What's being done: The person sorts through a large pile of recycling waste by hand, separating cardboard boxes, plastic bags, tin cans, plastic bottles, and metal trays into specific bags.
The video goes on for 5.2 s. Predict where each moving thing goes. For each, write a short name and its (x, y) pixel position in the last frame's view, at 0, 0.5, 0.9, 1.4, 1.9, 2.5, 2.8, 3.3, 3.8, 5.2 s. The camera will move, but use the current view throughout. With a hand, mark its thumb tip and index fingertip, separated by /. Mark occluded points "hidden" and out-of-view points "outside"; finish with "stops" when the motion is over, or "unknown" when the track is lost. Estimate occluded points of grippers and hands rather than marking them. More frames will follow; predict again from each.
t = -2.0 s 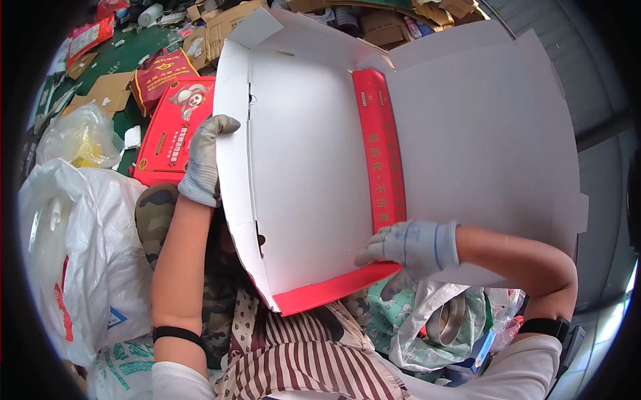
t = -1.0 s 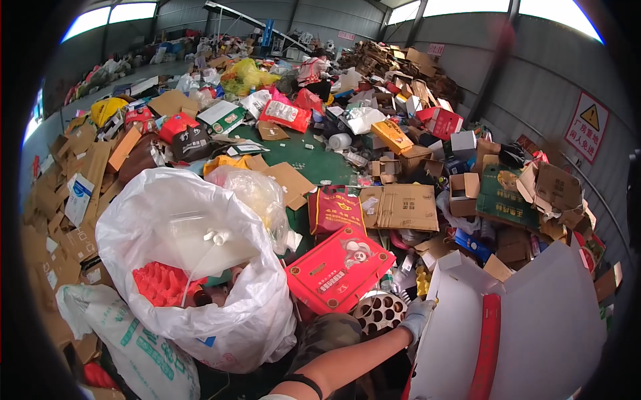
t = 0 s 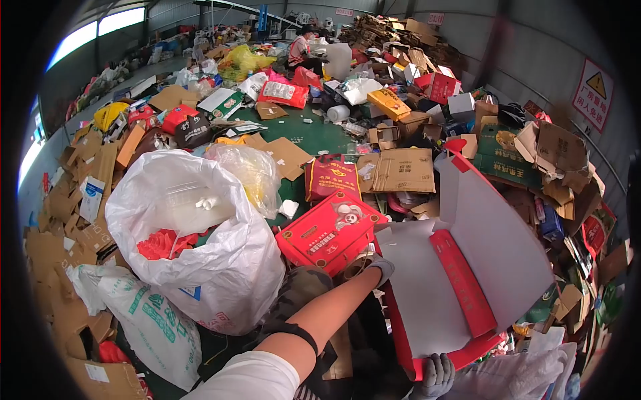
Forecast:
white and red folding cardboard box: (456, 270) (466, 285) (459, 298) (482, 317) (451, 303) (455, 306) (403, 314) (394, 283) (280, 111) (164, 138)
long red cardboard insert: (462, 280) (446, 275) (438, 293) (455, 310) (453, 304) (450, 300) (480, 289) (464, 350) stops
left hand: (376, 287)/(385, 274) (388, 255)/(384, 242) (399, 286)/(392, 269) (407, 267)/(404, 260) (402, 278)/(402, 263) (387, 250)/(389, 238) (347, 239)/(351, 231) (356, 262)/(358, 262) (223, 107)/(227, 107) (365, 223)/(368, 224)
right hand: (427, 365)/(435, 359) (438, 396)/(443, 380) (470, 365)/(458, 362) (436, 389)/(433, 375) (461, 388)/(463, 376) (524, 347)/(522, 343) (482, 376)/(478, 368) (438, 390)/(431, 382) (456, 379)/(443, 372) (387, 290)/(385, 288)

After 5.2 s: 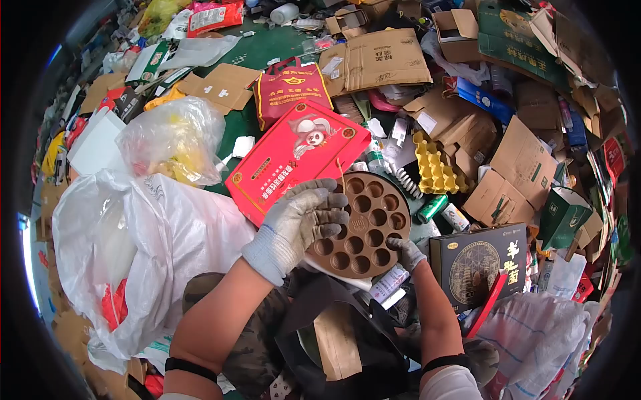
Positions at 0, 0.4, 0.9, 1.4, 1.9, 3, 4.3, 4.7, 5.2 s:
round brown tray with cup holes: (361, 225) (392, 249) (403, 353) (523, 252) (324, 272) hidden hidden hidden (100, 262)
round metal tin lid: hidden (412, 198) (438, 230) (375, 179) (378, 186) (489, 278) outside stops
left hand: (323, 193)/(333, 185) (347, 199)/(336, 168) (364, 276)/(389, 261) (299, 187)/(301, 187) (304, 208)/(307, 202) (435, 271)/(447, 254) (373, 301)/(377, 286) (370, 300)/(373, 283) (387, 300)/(393, 280)
right hand: (392, 239)/(389, 234) (457, 253)/(457, 235) (497, 321)/(513, 309) (522, 278)/(527, 261) (489, 257)/(475, 226) (509, 388)/(519, 368) (425, 319)/(435, 315) (415, 318)/(423, 316) (431, 317)/(441, 300)

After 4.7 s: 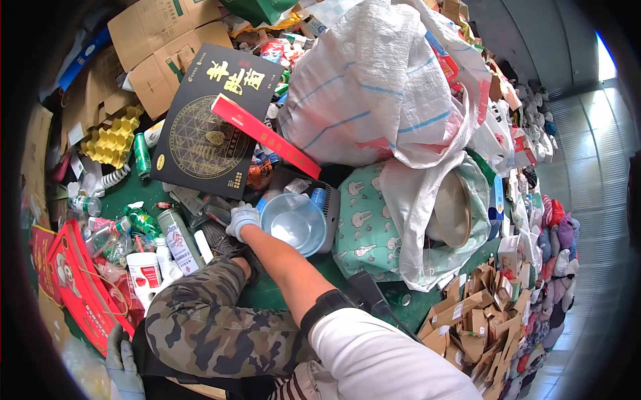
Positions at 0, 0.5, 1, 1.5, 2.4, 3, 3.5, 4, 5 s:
clear bottle with red label: (215, 211) (173, 213) (308, 228) (242, 189) (286, 287) (300, 286) hidden hidden hidden
blue plastic bowl: (292, 224) (292, 224) (292, 224) (288, 237) (280, 260) (272, 234) (193, 231) hidden hidden
black paper bag with scraps: (190, 382) (190, 382) (190, 382) (203, 397) (110, 324) (114, 320) (125, 379) outside outside
left hand: (125, 341)/(118, 324) (114, 339)/(104, 319) (129, 386)/(100, 358) outside/(140, 389) unknown
right hand: (230, 229)/(237, 214) (199, 240)/(193, 211) (319, 247)/(312, 228) (293, 229)/(290, 210) (282, 279)/(288, 267) (299, 240)/(305, 212) unknown

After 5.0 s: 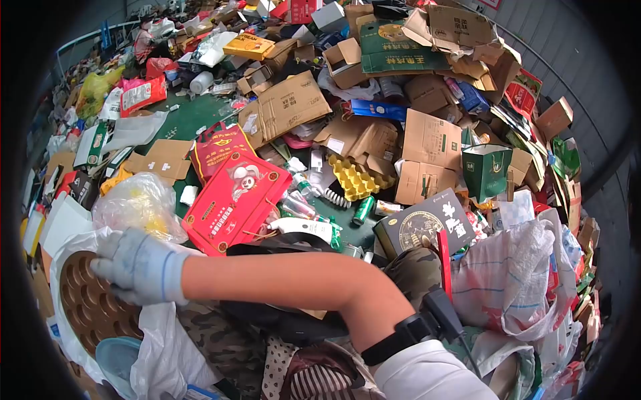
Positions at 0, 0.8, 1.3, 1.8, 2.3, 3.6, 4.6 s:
long red cardboard insert: (445, 265) (445, 265) (445, 265) hidden hidden (424, 301) (469, 203)
black paper bag with scraps: (280, 315) (305, 243) (329, 282) (329, 282) (329, 282) (290, 280) (323, 264)
yellow egg tray: (358, 177) (355, 177) (358, 184) (336, 154) (131, 131) hidden (80, 208)
left hand: (162, 379)/(129, 367) (304, 201)/(309, 182) (308, 208)/(309, 193) (305, 193)/(315, 188) (96, 152)/(107, 142) (314, 212)/(310, 190) (287, 213)/(283, 207)
right hand: (121, 292)/(105, 269) (363, 181)/(363, 192) (375, 191)/(374, 195) (392, 191)/(371, 186) (387, 225)/(387, 221) (420, 296)/(432, 279) (473, 241)/(471, 225)

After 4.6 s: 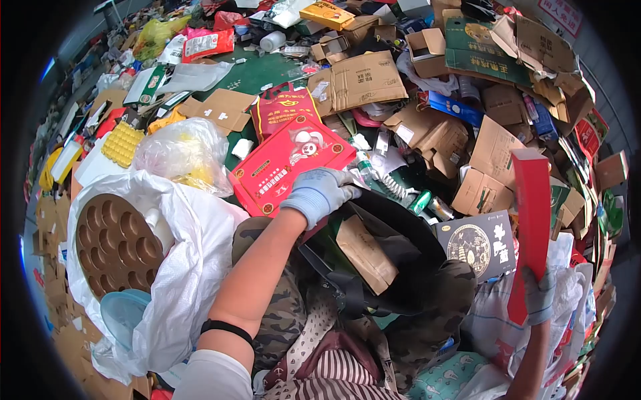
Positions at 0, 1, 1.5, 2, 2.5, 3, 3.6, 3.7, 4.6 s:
long red cardboard insert: (531, 235) (385, 315) (362, 326) (399, 288) (406, 218) (395, 247) (396, 226) (391, 221) hidden
black paper bag with scraps: (369, 252) (382, 235) (392, 223) (399, 236) (396, 229) (381, 210) (381, 214) (384, 214) (397, 218)
red panda gift box: (290, 165) (290, 165) (290, 165) (290, 165) (276, 132) (289, 177) (315, 49) (335, 27) (333, 55)
red printed tote bag: hidden (326, 218) (326, 218) (326, 218) (326, 218) (326, 218) (326, 218) (326, 218) (309, 221)
left hand: (355, 195)/(352, 187) (392, 207)/(392, 206) (444, 229)/(444, 223) (317, 227)/(315, 202) (268, 147)/(268, 147) (268, 209)/(272, 219) (285, 27)/(284, 25) (325, 39)/(329, 33) (329, 227)/(329, 213)
right hand: (523, 275)/(527, 258) (320, 249)/(327, 242) (371, 240)/(367, 236) (427, 229)/(418, 217) (436, 177)/(417, 179) (422, 162)/(408, 163) (422, 164)/(404, 165) (421, 164)/(404, 166) (429, 167)/(419, 168)

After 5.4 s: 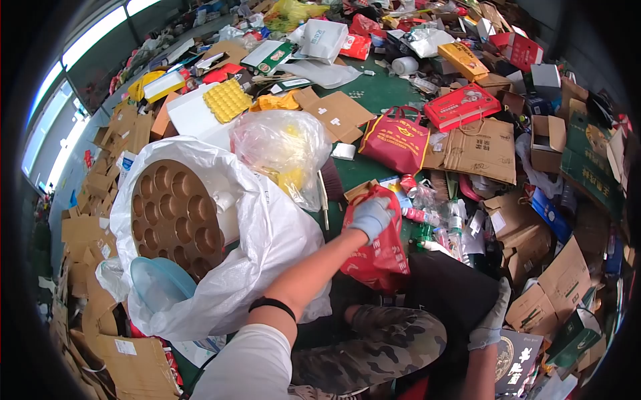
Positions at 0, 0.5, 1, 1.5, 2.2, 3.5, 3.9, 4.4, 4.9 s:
long red cardboard insert: (416, 389) (424, 385) hidden hidden (444, 380) (443, 375) (422, 368) (459, 307) (487, 229)
black paper bag with scraps: (451, 295) (455, 293) (460, 270) (465, 270) (458, 325) (458, 314) (450, 315) (460, 289) (454, 221)
red printed tote bag: (376, 245) (340, 131) (367, 172) (373, 169) (383, 210) stops
small brown cardboard box: (361, 190) (361, 190) hidden hidden (359, 197) (484, 355) hidden hidden hidden
left hand: (392, 211)/(387, 204) (338, 79)/(326, 76) (396, 216)/(395, 197) (389, 206)/(385, 194) (353, 167)/(361, 165) (451, 335)/(450, 285) (430, 335)/(428, 289) (441, 296)/(438, 261) (447, 176)/(441, 172)
right hand: (505, 280)/(490, 274) (499, 286)/(485, 279) (493, 285)/(482, 282) (494, 285)/(484, 281) (518, 275)/(512, 275) (487, 381)/(509, 366) (432, 291)/(443, 287) (445, 263)/(458, 255) (411, 318)/(410, 303)

